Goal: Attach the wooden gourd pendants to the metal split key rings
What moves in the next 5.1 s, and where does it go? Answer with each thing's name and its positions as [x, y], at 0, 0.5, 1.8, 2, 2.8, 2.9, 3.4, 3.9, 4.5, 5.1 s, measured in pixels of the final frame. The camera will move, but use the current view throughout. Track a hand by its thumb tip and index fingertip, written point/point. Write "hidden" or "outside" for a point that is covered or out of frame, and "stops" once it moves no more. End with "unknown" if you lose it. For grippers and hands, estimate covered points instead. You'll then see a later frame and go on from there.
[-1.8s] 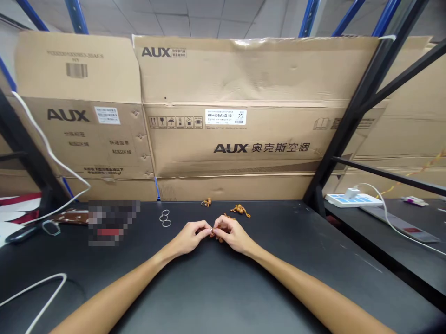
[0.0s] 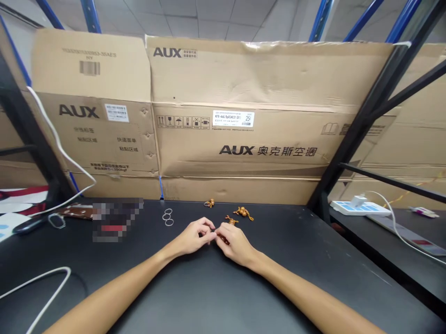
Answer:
wooden gourd pendant: hidden hidden [216, 233] [215, 234] [199, 201] stops
metal split key ring: [169, 223] [169, 223] [169, 223] [169, 223] [169, 223] [169, 223] [169, 223] [169, 223] [192, 218] [207, 226]
left hand: [216, 234]/[209, 245] [215, 232]/[213, 241] [213, 230]/[213, 238] [213, 232]/[213, 239] [209, 235]/[210, 224] [209, 235]/[210, 224] [209, 236]/[210, 224] [210, 236]/[210, 224] [210, 234]/[209, 220] [210, 233]/[213, 224]
right hand: [217, 235]/[216, 240] [218, 232]/[217, 236] [219, 229]/[217, 234] [219, 229]/[216, 231] [213, 239]/[210, 228] [213, 238]/[211, 226] [214, 240]/[211, 225] [214, 241]/[211, 226] [215, 241]/[212, 226] [233, 220]/[233, 216]

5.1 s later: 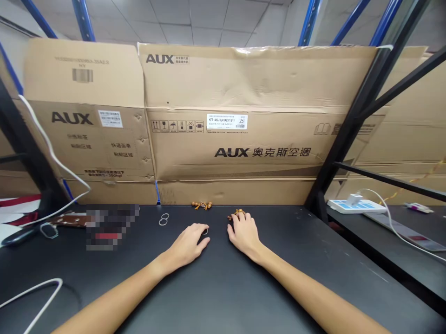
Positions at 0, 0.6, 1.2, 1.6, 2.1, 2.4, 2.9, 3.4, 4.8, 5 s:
wooden gourd pendant: [232, 217] [218, 231] [218, 233] [219, 234] [219, 234] [222, 232] [218, 232] [212, 237] stops
left hand: [208, 238]/[211, 228] [208, 236]/[210, 232] [211, 239]/[207, 237] [210, 240]/[207, 237] [204, 235]/[203, 239] [204, 229]/[206, 234] [207, 227]/[208, 236] [208, 230]/[210, 239] [211, 232]/[210, 243] [212, 231]/[207, 245]
right hand: [231, 224]/[231, 219] [222, 232]/[216, 229] [221, 231]/[218, 233] [221, 231]/[218, 233] [221, 231]/[218, 233] [226, 234]/[218, 227] [220, 231]/[218, 232] [217, 235]/[212, 235] [216, 237]/[213, 238] [216, 238]/[212, 239]

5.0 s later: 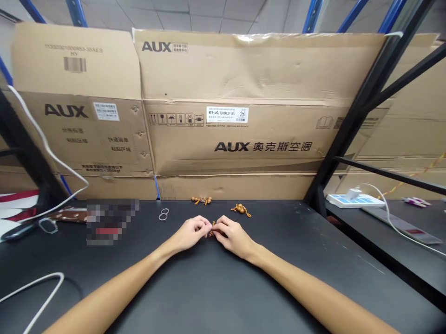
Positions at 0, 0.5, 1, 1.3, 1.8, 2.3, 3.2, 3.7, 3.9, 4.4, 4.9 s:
wooden gourd pendant: [213, 229] [213, 229] [213, 229] [214, 228] [213, 229] [214, 228] [215, 226] [206, 203] stops
left hand: [211, 226]/[207, 239] [212, 227]/[205, 241] [212, 227]/[208, 240] [211, 227]/[210, 239] [209, 226]/[210, 237] [209, 223]/[207, 236] [212, 236]/[208, 239] [211, 236]/[212, 224] [209, 235]/[212, 223] [206, 230]/[206, 219] [203, 227]/[194, 214]
right hand: [216, 232]/[212, 233] [216, 233]/[211, 234] [215, 234]/[210, 235] [216, 232]/[212, 233] [217, 232]/[212, 233] [217, 231]/[211, 232] [216, 230]/[220, 235] [214, 235]/[212, 221] stops

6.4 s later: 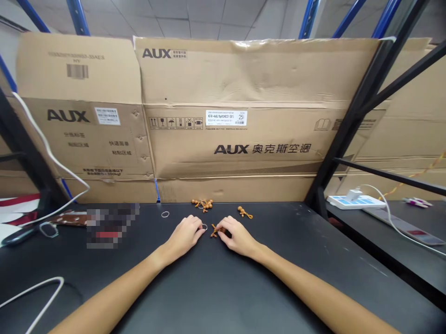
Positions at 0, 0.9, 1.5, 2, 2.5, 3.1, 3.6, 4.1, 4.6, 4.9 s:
left hand: [204, 228]/[203, 231] [209, 228]/[211, 235] [210, 230]/[210, 238] [211, 231]/[211, 239] [211, 229]/[208, 240] [213, 231]/[209, 244] [213, 232]/[208, 244] [213, 233]/[208, 246] [213, 232]/[208, 245] [212, 231]/[213, 241]

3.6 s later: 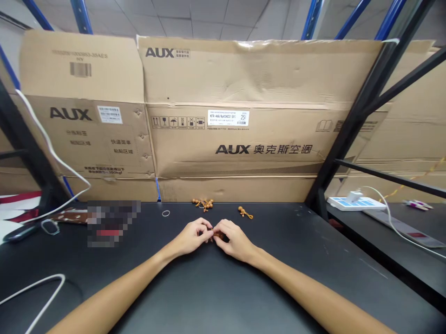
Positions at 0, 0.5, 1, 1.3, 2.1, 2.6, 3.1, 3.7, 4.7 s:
wooden gourd pendant: [219, 235] [219, 235] [219, 234] [220, 229] [215, 228] [213, 207] stops
wooden gourd pendant: [242, 211] [242, 211] [242, 211] [242, 211] [242, 211] [242, 211] [242, 211] [224, 217] [214, 224]
metal split key ring: [166, 213] [166, 213] [166, 213] [166, 213] [166, 213] [166, 213] [166, 213] [202, 221] [204, 230]
left hand: [214, 232]/[209, 244] [214, 232]/[209, 245] [214, 231]/[209, 245] [213, 231]/[214, 240] [213, 239]/[210, 239] [210, 239]/[212, 224] [209, 236]/[210, 224] [206, 233]/[210, 232] [207, 232]/[208, 227]
right hand: [216, 236]/[214, 237] [216, 236]/[214, 235] [217, 235]/[214, 234] [219, 233]/[218, 229] [217, 235]/[219, 238] [215, 236]/[213, 222] [215, 236]/[214, 222] [225, 226]/[220, 221] [220, 229]/[219, 228]

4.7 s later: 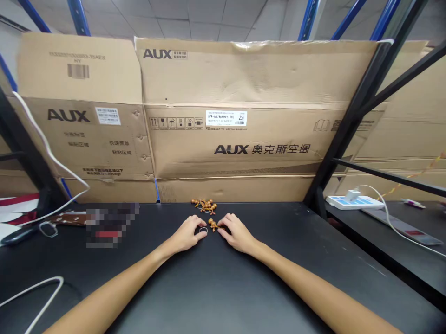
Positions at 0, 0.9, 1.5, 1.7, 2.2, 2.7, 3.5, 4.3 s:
wooden gourd pendant: [213, 225] [213, 234] [212, 236] [212, 237] [215, 239] [212, 240] [211, 242] [214, 238]
metal split key ring: [203, 230] [206, 230] [208, 227] [211, 229] hidden hidden hidden [212, 229]
left hand: [206, 232]/[207, 227] [209, 227]/[211, 224] [210, 227]/[209, 231] [211, 230]/[212, 234] [213, 233]/[219, 238] [213, 232]/[215, 238] [214, 230]/[214, 237] [217, 240]/[217, 240]
right hand: [220, 229]/[219, 228] [218, 225]/[217, 230] [216, 230]/[215, 235] stops

